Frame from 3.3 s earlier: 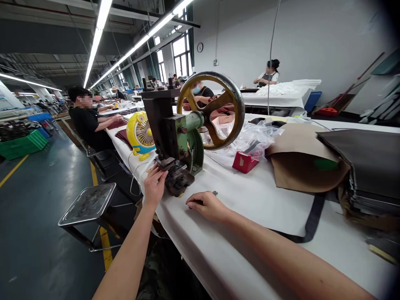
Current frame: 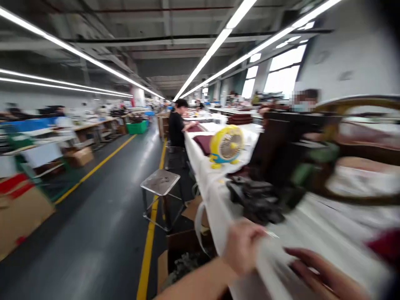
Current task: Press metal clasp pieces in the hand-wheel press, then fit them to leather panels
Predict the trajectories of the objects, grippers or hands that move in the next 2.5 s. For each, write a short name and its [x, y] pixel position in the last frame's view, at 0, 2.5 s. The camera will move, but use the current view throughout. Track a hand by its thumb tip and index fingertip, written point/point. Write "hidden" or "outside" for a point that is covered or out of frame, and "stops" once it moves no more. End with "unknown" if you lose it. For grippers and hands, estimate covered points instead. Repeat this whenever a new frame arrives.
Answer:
left hand: [267, 236]/[272, 238] [249, 189]/[250, 193]
right hand: [284, 254]/[276, 250] [357, 121]/[397, 100]

